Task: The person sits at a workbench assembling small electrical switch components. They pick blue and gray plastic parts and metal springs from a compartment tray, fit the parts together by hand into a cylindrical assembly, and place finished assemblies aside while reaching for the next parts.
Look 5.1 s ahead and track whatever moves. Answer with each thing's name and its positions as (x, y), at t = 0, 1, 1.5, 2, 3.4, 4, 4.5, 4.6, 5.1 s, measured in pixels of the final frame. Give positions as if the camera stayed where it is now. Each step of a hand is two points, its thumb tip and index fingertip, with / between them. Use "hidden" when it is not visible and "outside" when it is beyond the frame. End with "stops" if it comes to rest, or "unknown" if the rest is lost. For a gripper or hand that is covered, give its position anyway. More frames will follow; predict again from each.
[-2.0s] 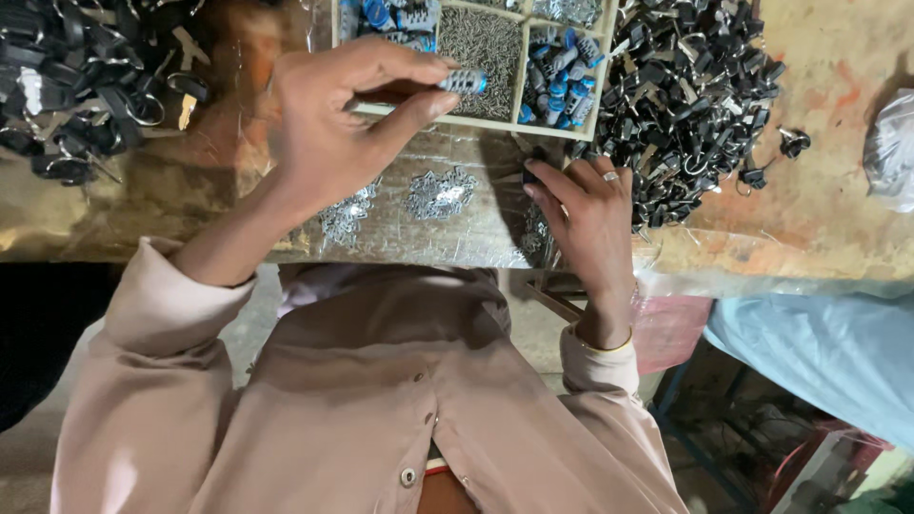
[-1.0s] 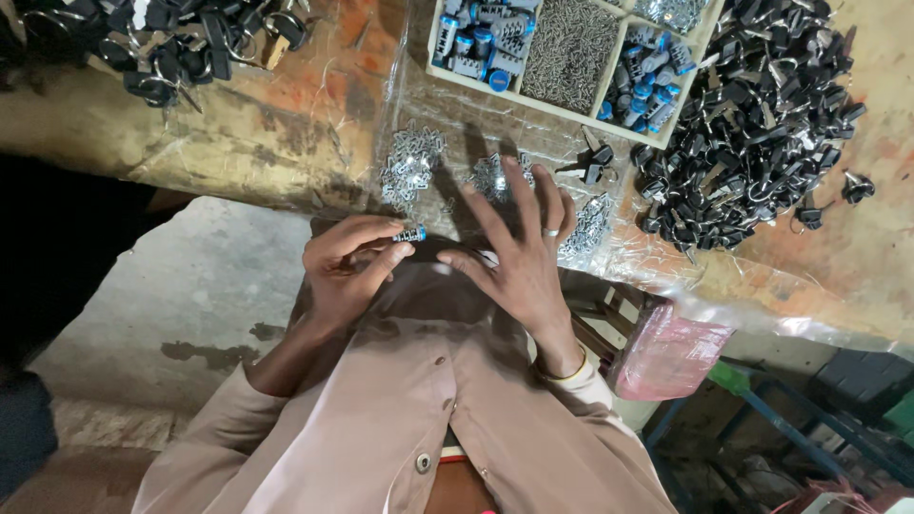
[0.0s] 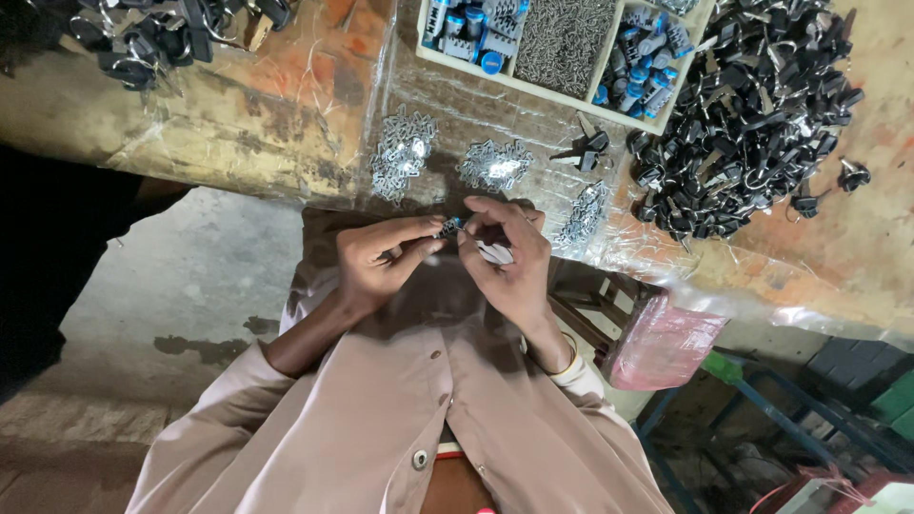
gray lock cylinder with blue cap: (450, 226) (453, 225) (455, 227) (453, 224) (453, 228) (444, 230) (448, 226) (451, 225) (464, 242)
left hand: (434, 241)/(435, 222) (440, 240)/(439, 222) (440, 243)/(441, 223) (441, 241)/(439, 222) (440, 243)/(438, 224) (430, 244)/(429, 227) (438, 241)/(432, 223) (440, 242)/(434, 222) (449, 255)/(448, 240)
right hand: (465, 237)/(471, 203) (506, 232)/(509, 224) (469, 240)/(481, 217) (470, 238)/(494, 206) (510, 232)/(517, 214) (495, 260)/(532, 225) (482, 251)/(482, 244) (472, 247)/(478, 241) (475, 260)/(481, 245)

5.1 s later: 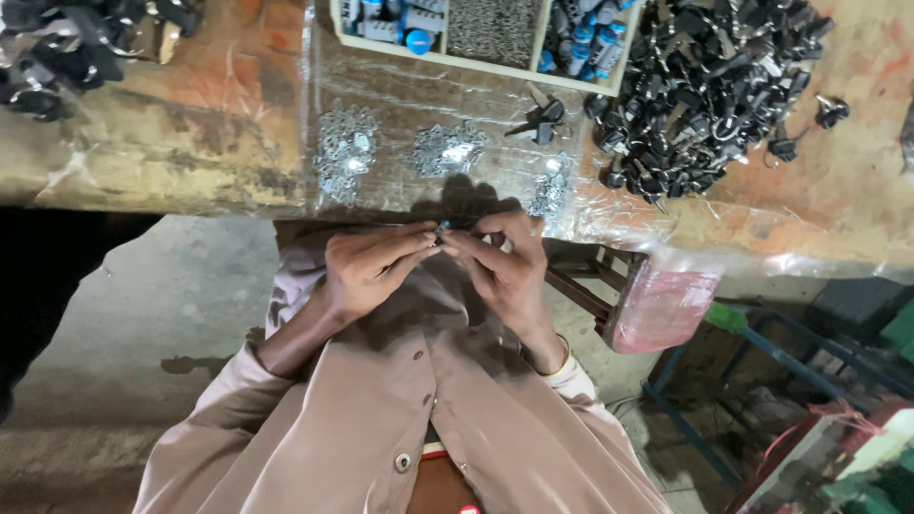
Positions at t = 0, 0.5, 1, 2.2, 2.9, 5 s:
left hand: (428, 245)/(425, 230) (413, 240)/(408, 222) (415, 240)/(409, 221) (425, 240)/(420, 223) (423, 234)/(418, 213) (439, 223)/(432, 214)
right hand: (456, 247)/(459, 230) (488, 248)/(523, 214) (478, 262)/(485, 257) (484, 243)/(504, 217) (444, 233)/(482, 219) outside

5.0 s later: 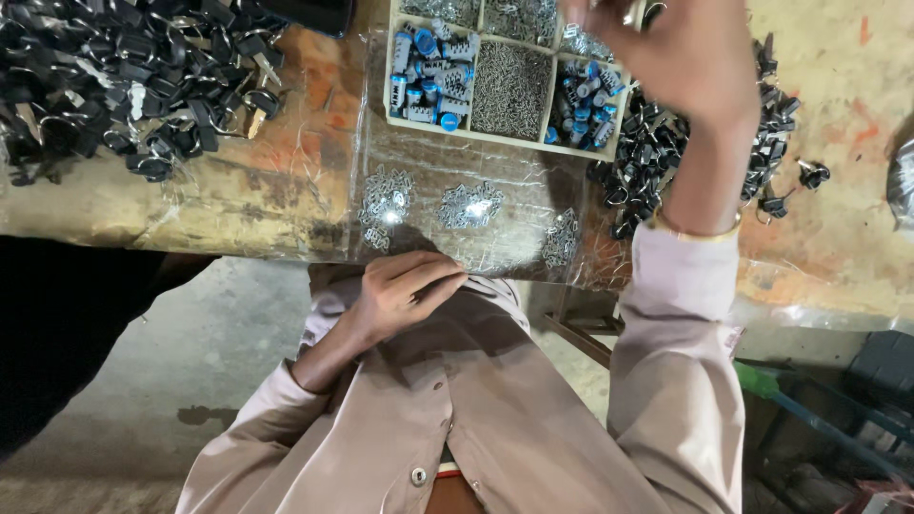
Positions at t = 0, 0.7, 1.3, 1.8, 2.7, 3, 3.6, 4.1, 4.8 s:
gray lock cylinder with blue cap: hidden hidden hidden (494, 89) (506, 94) (509, 98) (502, 104) (496, 105) (508, 102)
gray lock cylinder with blue cap: hidden hidden hidden (463, 83) (438, 122) (437, 127) (439, 129) (430, 126) (431, 126)
black-headed keys on a ring: hidden (695, 218) (563, 185) stops
left hand: (461, 277)/(454, 268) (492, 222)/(496, 200) (575, 144)/(560, 120) (508, 110)/(509, 79) (498, 109)/(501, 76) (497, 113)/(499, 84) (497, 118)/(495, 91) stops
right hand: (593, 50)/(586, 39) (685, 195)/(696, 201) (550, 193)/(570, 176) (543, 136)/(550, 118) (539, 91)/(543, 79) (539, 90)/(542, 78) (526, 115)/(528, 97) (517, 114)/(520, 94) (528, 103)/(531, 83)

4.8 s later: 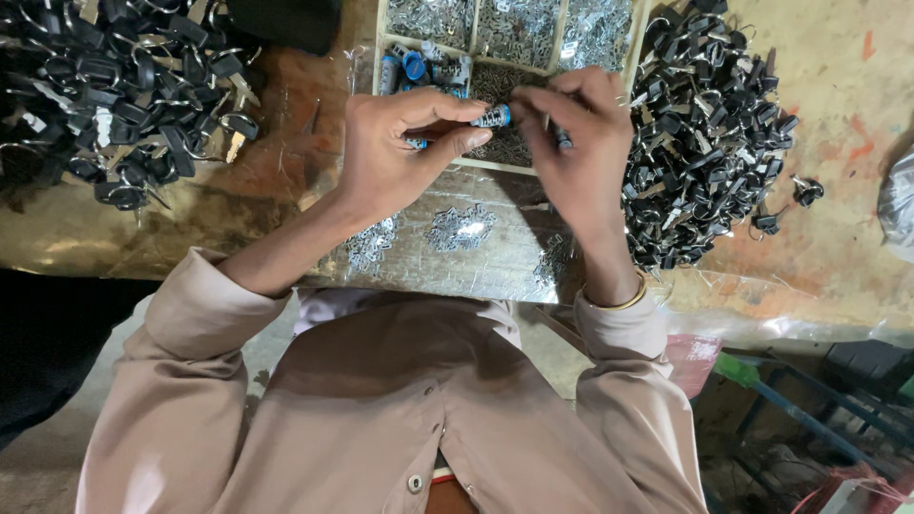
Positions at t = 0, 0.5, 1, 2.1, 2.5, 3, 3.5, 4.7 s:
right hand: (512, 115)/(514, 95) (524, 110)/(530, 103) (505, 123)/(508, 113) (509, 125)/(508, 119) (513, 118)/(514, 112) (509, 120)/(504, 106) (512, 124)/(507, 103) (573, 131)/(567, 113)

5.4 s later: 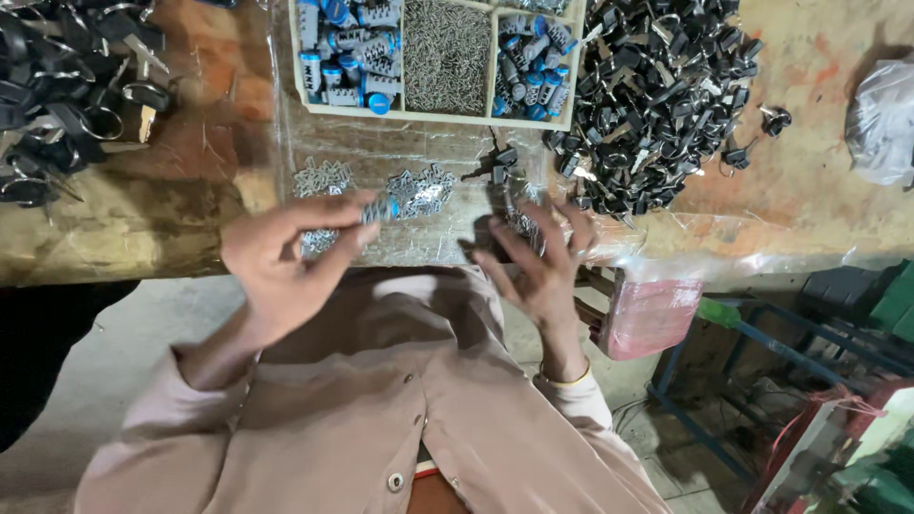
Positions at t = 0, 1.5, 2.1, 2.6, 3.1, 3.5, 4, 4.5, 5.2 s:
gray lock cylinder with blue cap: (380, 211) (403, 249) stops
left hand: (367, 223)/(353, 210) (391, 266)/(388, 249) (396, 267)/(392, 249) (396, 265)/(390, 247) (397, 267)/(392, 249) (400, 269)/(392, 252) (396, 268)/(389, 251) (398, 265)/(394, 246) (397, 262)/(394, 245)
right hand: (476, 256)/(495, 227) (425, 254)/(429, 230) (418, 261)/(421, 241) (452, 272)/(448, 260) (421, 254)/(446, 237) (478, 235)/(482, 215) (456, 275)/(456, 267) (421, 262)/(427, 252) (444, 252)/(451, 222)

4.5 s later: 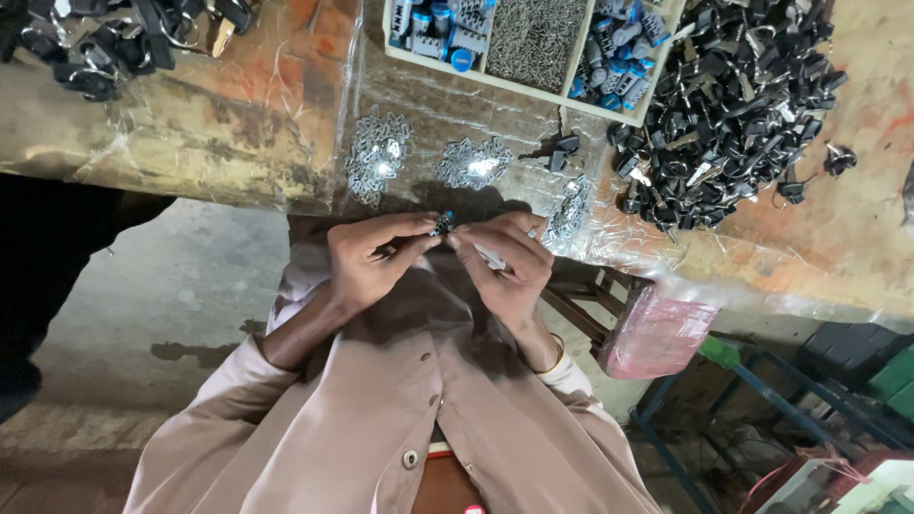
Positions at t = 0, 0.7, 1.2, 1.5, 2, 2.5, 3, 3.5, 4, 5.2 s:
right hand: (453, 239)/(462, 230) (476, 235)/(490, 205) (479, 255)/(486, 238) (482, 244)/(481, 228) (457, 233)/(456, 212) (468, 239)/(473, 217) (480, 249)/(496, 232) (460, 243)/(466, 233) (448, 241)/(458, 228) (469, 226)/(475, 220)

